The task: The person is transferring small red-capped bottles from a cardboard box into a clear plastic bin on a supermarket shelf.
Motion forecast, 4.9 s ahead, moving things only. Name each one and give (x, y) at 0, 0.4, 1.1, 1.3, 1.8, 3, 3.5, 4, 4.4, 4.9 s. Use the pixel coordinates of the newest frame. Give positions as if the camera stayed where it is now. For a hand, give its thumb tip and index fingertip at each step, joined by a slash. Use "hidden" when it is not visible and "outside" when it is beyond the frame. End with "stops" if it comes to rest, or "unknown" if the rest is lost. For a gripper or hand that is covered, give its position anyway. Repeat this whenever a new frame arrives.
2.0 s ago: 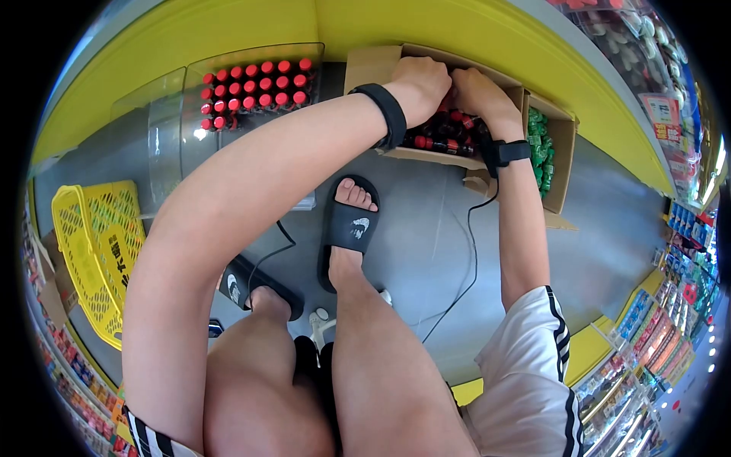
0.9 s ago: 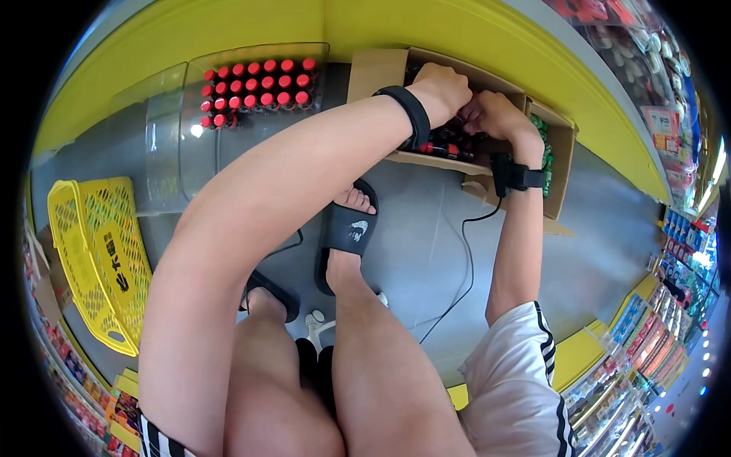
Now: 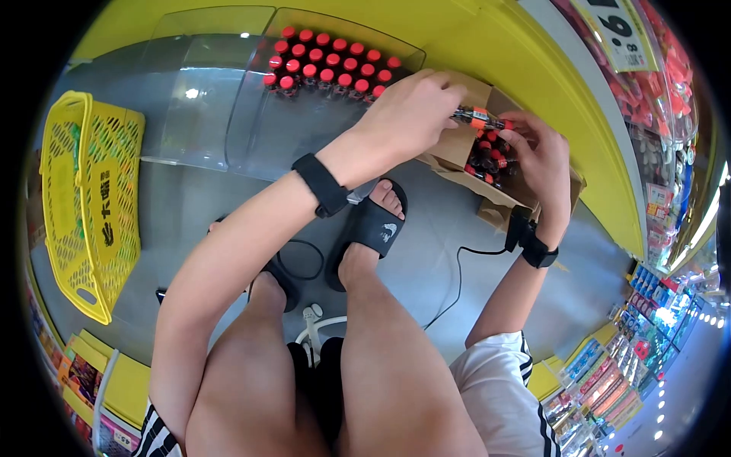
small red-capped cola bottle: (480, 119) (373, 98) (304, 100) (306, 98) (302, 96) (304, 94) stops
left hand: (449, 119)/(453, 96) (352, 116)/(348, 92) (308, 112)/(303, 101) (311, 117)/(304, 105) (313, 118)/(306, 97) (320, 118)/(307, 95) (331, 119)/(323, 109) (455, 124)/(452, 118) (511, 140)/(512, 136) (497, 158)/(501, 155)
right hand: (501, 128)/(503, 115) (396, 99)/(397, 80) (308, 102)/(309, 87) (314, 99)/(314, 88) (305, 92)/(309, 83) (304, 92)/(310, 77) (350, 86)/(362, 80) (496, 116)/(499, 110) (519, 153)/(522, 141) (517, 161)/(504, 142)

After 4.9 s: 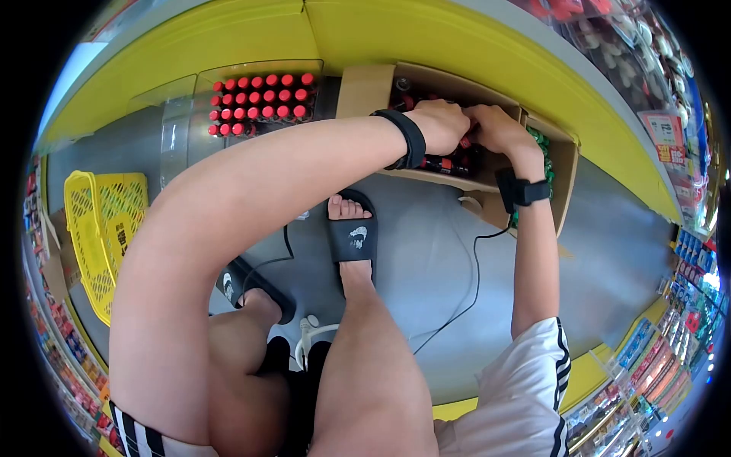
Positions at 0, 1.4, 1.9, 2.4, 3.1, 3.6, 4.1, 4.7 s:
small red-capped cola bottle: hidden hidden hidden (457, 113) (270, 127) (248, 129) (249, 130) (255, 134)
left hand: (436, 134)/(446, 129) (431, 131)/(436, 133) (426, 135)/(434, 132) (388, 123)/(397, 109) (268, 143)/(263, 123) (255, 137)/(253, 123) (254, 143)/(251, 140) (258, 151)/(256, 150)
right hand: (474, 130)/(454, 113) (447, 128)/(445, 112) (454, 138)/(448, 118) (450, 129)/(451, 111) (271, 129)/(272, 112) (237, 132)/(241, 117) (241, 130)/(241, 121) (254, 127)/(247, 120)

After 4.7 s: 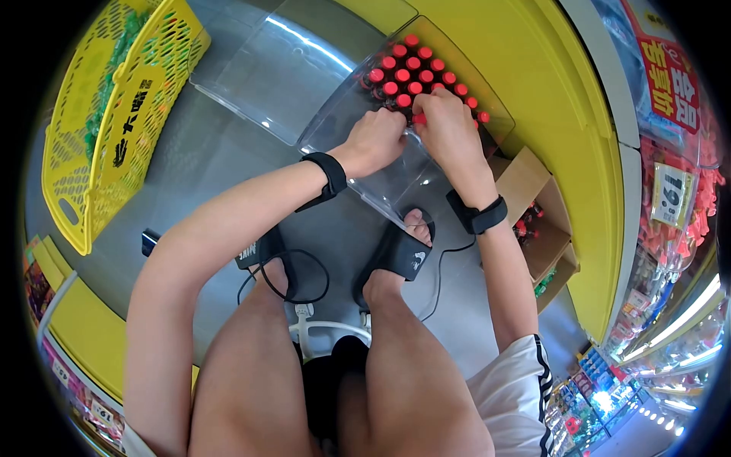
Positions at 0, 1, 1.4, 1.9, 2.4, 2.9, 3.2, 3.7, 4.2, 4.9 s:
left hand: (398, 134)/(392, 131) (393, 142)/(389, 138) (388, 142)/(388, 139) (385, 143)/(389, 134) (381, 141)/(389, 130) (434, 167)/(438, 161) (480, 179)/(484, 173) (532, 220)/(536, 217) (524, 234)/(528, 236) (509, 231)/(511, 229)
right hand: (425, 118)/(424, 106) (422, 111)/(422, 100) (421, 113)/(422, 98) (419, 113)/(422, 99) (419, 113)/(422, 98) (464, 130)/(471, 128) (525, 178)/(531, 175) (544, 224)/(548, 215) (529, 244)/(528, 236) (519, 251)/(518, 239)

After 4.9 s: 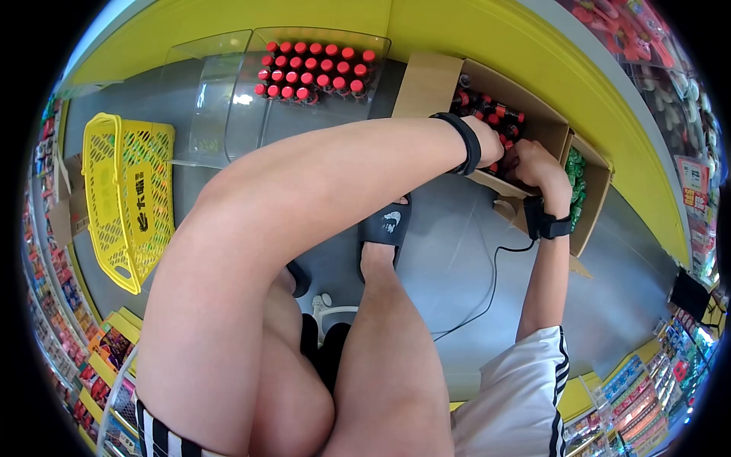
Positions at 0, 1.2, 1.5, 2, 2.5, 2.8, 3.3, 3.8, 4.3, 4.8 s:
small red-capped cola bottle: hidden hidden (491, 154) (407, 104) (313, 97) (296, 106) (313, 106) (319, 105) (319, 107) (326, 105)
left hand: (470, 150)/(482, 149) (486, 154)/(491, 146) (472, 155)/(472, 145) (405, 116)/(400, 100) (309, 105)/(296, 94) (303, 113)/(287, 105) (316, 112)/(309, 105) (321, 115)/(314, 103) (324, 119)/(319, 104) (334, 123)/(324, 101)
right hand: (514, 172)/(509, 160) (509, 176)/(504, 159) (502, 165)/(498, 147) (442, 132)/(441, 107) (324, 114)/(321, 94) (308, 96)/(310, 80) (308, 107)/(315, 95) (317, 103)/(322, 94) (318, 102)/(319, 91) (322, 99)/(320, 88)

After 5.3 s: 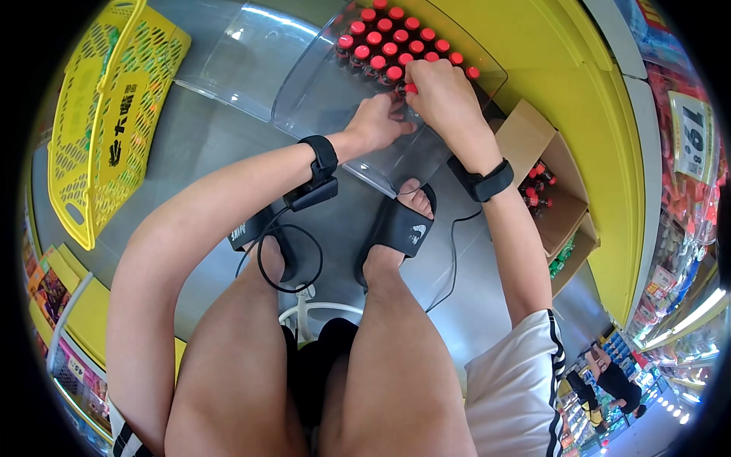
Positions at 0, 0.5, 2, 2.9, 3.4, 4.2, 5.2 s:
left hand: (415, 123)/(404, 93) (406, 119)/(395, 93) (388, 108)/(389, 89) (389, 109)/(393, 95) (393, 105)/(393, 93) (523, 173)/(522, 166) (531, 199)/(534, 199)
right hand: (416, 86)/(417, 77) (414, 85)/(416, 71) (413, 83)/(416, 74) (413, 83)/(416, 73) (420, 85)/(424, 76) (551, 186)/(554, 175) (537, 210)/(540, 194)

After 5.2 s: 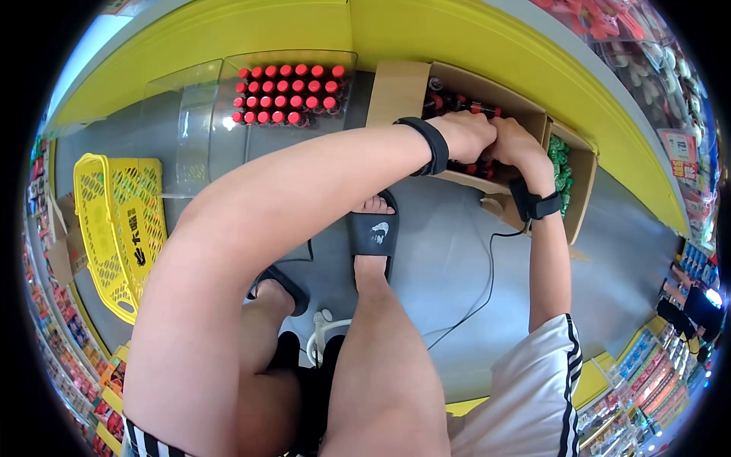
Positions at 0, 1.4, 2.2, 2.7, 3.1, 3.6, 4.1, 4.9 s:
small red-capped cola bottle: hidden hidden hidden hidden hidden (470, 140) (442, 130) (271, 130)
left hand: (464, 144)/(476, 142) (472, 153)/(479, 143) (477, 158)/(479, 144) (481, 160)/(480, 144) (475, 159)/(479, 141) (463, 141)/(458, 125) (409, 147)/(409, 126) (269, 145)/(270, 123)
right hand: (493, 152)/(489, 134) (494, 162)/(497, 143) (495, 159)/(498, 141) (492, 147)/(494, 139) (497, 147)/(493, 142) (486, 145)/(475, 134) (458, 140)/(461, 119) (271, 135)/(269, 115)

